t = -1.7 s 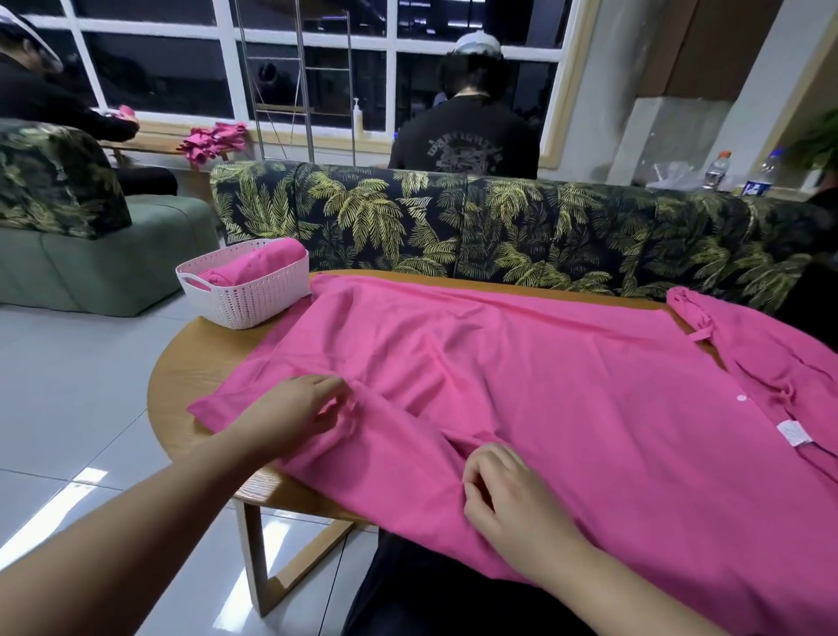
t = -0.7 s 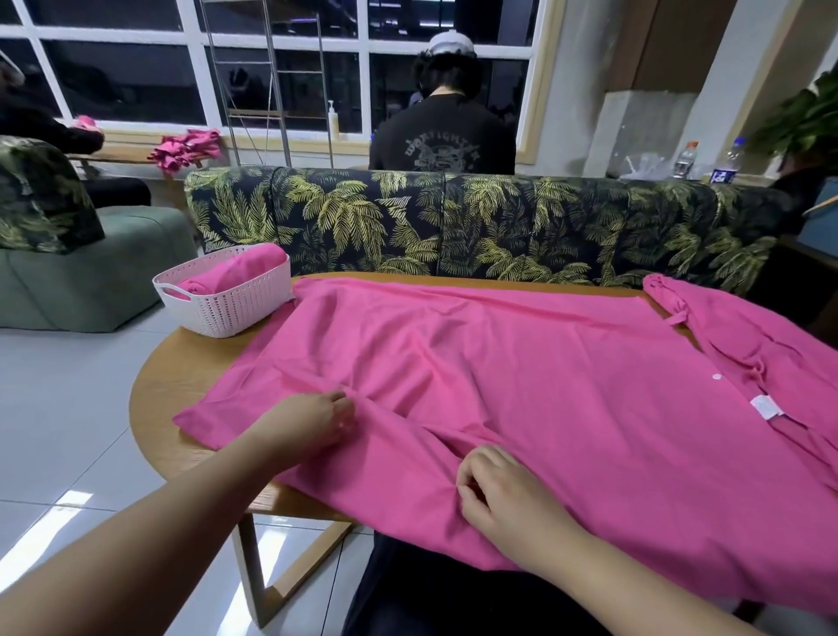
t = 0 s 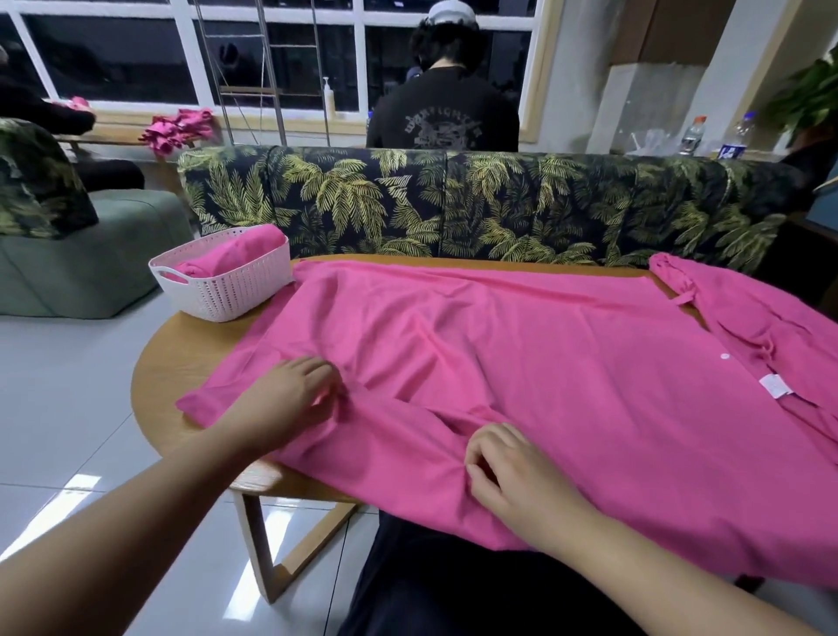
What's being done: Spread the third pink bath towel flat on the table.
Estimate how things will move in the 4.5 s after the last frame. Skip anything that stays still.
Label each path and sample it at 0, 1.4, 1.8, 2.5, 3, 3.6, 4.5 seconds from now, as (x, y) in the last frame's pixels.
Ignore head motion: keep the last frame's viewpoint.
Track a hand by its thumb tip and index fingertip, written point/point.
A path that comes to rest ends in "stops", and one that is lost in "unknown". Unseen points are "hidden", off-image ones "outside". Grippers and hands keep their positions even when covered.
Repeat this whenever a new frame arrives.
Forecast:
pink bath towel: (513, 384) (494, 386) (478, 386) (440, 379) (443, 374) (411, 352) (440, 342)
left hand: (333, 400)/(335, 396) (195, 450)/(167, 457) (126, 549)/(192, 453) (92, 462)/(103, 465) (162, 469)/(146, 454) (134, 433)/(135, 427) (285, 325)/(288, 305)
right hand: (467, 466)/(467, 472) (389, 409)/(386, 392) (340, 408)/(329, 385) (222, 439)/(213, 414) (252, 394)/(238, 392) (209, 376)/(213, 375) (319, 305)/(307, 298)

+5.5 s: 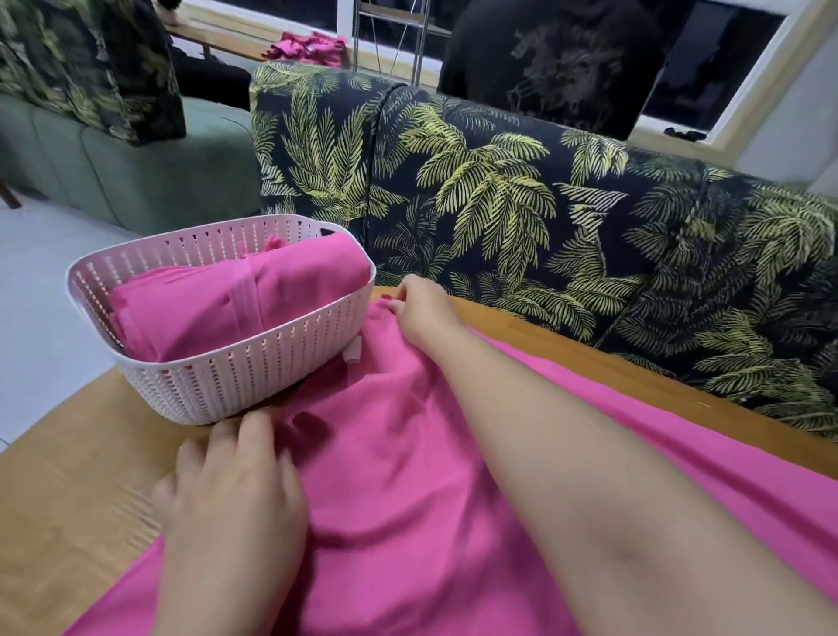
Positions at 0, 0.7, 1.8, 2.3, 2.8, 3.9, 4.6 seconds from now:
pink bath towel: (576, 577) (517, 564) (587, 568) (624, 582) (627, 589) (704, 616) (736, 635)
left hand: (284, 464)/(263, 455) (266, 447)/(251, 435) (368, 461)/(351, 444) (541, 412)/(518, 378) (573, 416)/(533, 363) (704, 456)/(680, 426) (762, 469)/(704, 414)
right hand: (390, 298)/(400, 301) (389, 290)/(402, 293) (498, 321)/(493, 315) (620, 390)/(617, 401) (737, 441)/(750, 445) outside outside

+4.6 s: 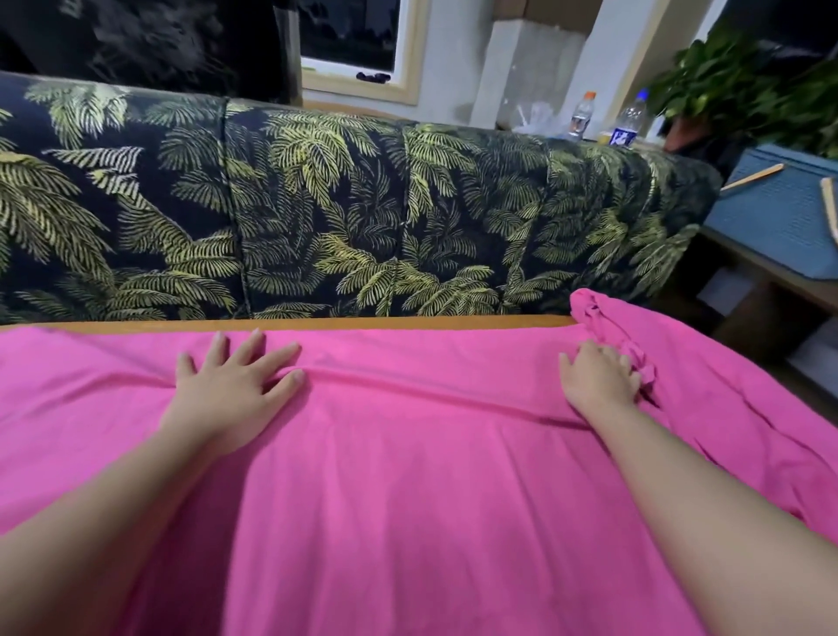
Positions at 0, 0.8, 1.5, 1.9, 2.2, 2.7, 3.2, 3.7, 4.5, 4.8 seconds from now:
pink bath towel: (354, 511) (357, 507) (328, 591) outside outside outside outside outside outside outside
left hand: (303, 376)/(298, 341) (301, 374)/(306, 345) outside/(364, 516) outside unknown
right hand: (564, 354)/(585, 351) (600, 345)/(611, 353) (530, 605)/(508, 538) outside unknown

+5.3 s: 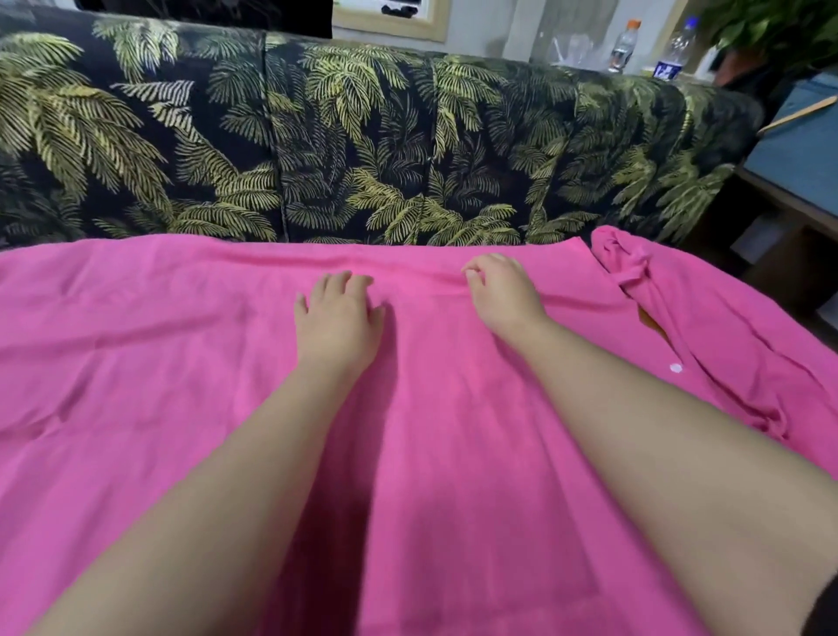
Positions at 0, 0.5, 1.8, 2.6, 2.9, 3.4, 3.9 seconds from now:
pink bath towel: (380, 439) (377, 417) (380, 421) (383, 427) (361, 433) (351, 572) (388, 591)
left hand: (378, 304)/(367, 277) (392, 308)/(383, 279) (463, 369)/(454, 327) (448, 358)/(436, 348) (327, 411)/(322, 384) outside outside/(412, 632)
right hand: (472, 269)/(464, 276) (429, 244)/(440, 266) (493, 315)/(507, 292) (503, 354)/(509, 361) (488, 444)/(478, 392) outside outside

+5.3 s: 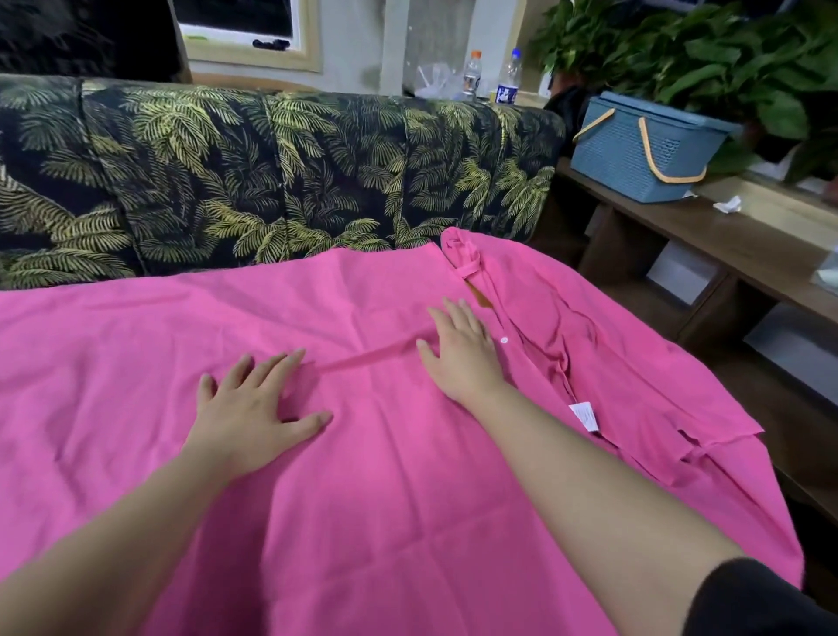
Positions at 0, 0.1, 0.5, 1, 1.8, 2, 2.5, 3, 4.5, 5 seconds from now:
pink bath towel: (281, 479) (283, 472) (287, 462) (281, 439) (280, 423) (281, 418) (284, 415) (288, 409) (198, 422) (147, 446)
left hand: (327, 413)/(303, 348) (331, 407)/(306, 352) (304, 388)/(291, 343) (318, 325)/(296, 298) (372, 350)/(381, 326) (364, 334)/(376, 307) (335, 291)/(328, 299) (368, 323)/(368, 291) (64, 300)/(63, 280) outside
right hand: (420, 336)/(429, 302) (413, 324)/(418, 297) (405, 294)/(427, 275) (422, 263)/(440, 261) (401, 287)/(409, 283) (400, 318)/(408, 300) (427, 310)/(430, 315) (363, 316)/(362, 290) (190, 313)/(204, 286) (172, 381)/(176, 353)

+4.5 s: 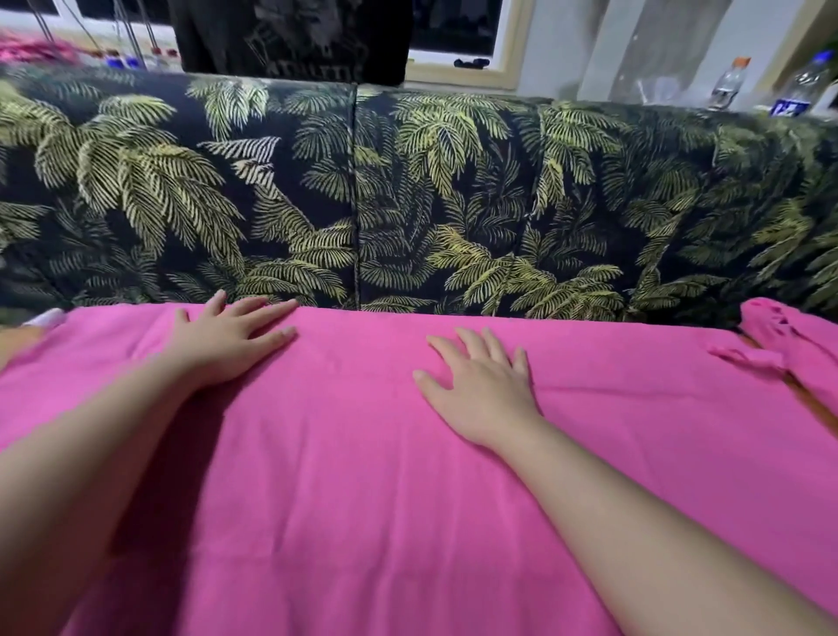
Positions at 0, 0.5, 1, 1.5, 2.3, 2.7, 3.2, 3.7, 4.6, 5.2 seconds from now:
pink bath towel: (399, 511) (361, 564) outside hidden hidden outside outside outside (371, 555) (380, 546)
left hand: (298, 328)/(295, 298) (149, 443)/(154, 389) outside unknown
right hand: (416, 369)/(429, 332) (426, 509)/(411, 437) unknown

